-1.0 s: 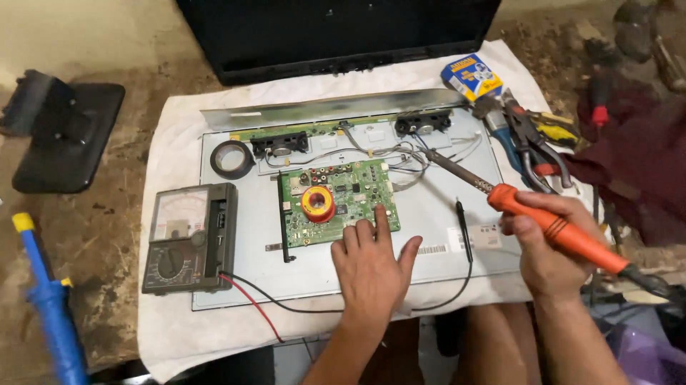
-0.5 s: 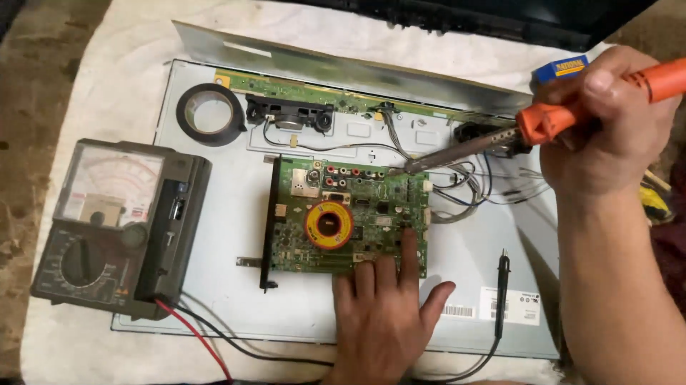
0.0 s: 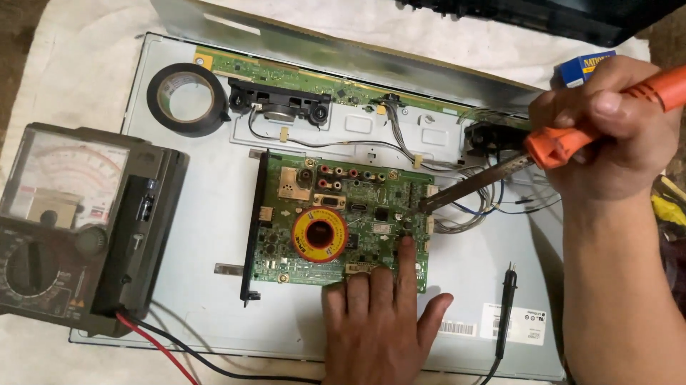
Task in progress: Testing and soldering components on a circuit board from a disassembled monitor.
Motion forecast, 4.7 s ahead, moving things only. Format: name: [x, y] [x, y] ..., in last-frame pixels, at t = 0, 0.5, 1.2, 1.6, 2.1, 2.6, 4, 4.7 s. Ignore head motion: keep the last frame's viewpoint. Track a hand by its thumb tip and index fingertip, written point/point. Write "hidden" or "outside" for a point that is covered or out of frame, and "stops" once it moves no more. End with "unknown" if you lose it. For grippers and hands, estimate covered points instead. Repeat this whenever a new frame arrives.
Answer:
orange-handled soldering iron: [568, 141] [544, 155] [544, 158] stops
right hand: [596, 102]/[581, 118] [569, 123]/[564, 133] [566, 127]/[556, 135] [565, 129]/[564, 139] [566, 128]/[568, 140] [571, 125]/[569, 138] [572, 128]/[572, 140] [568, 131]/[567, 143]

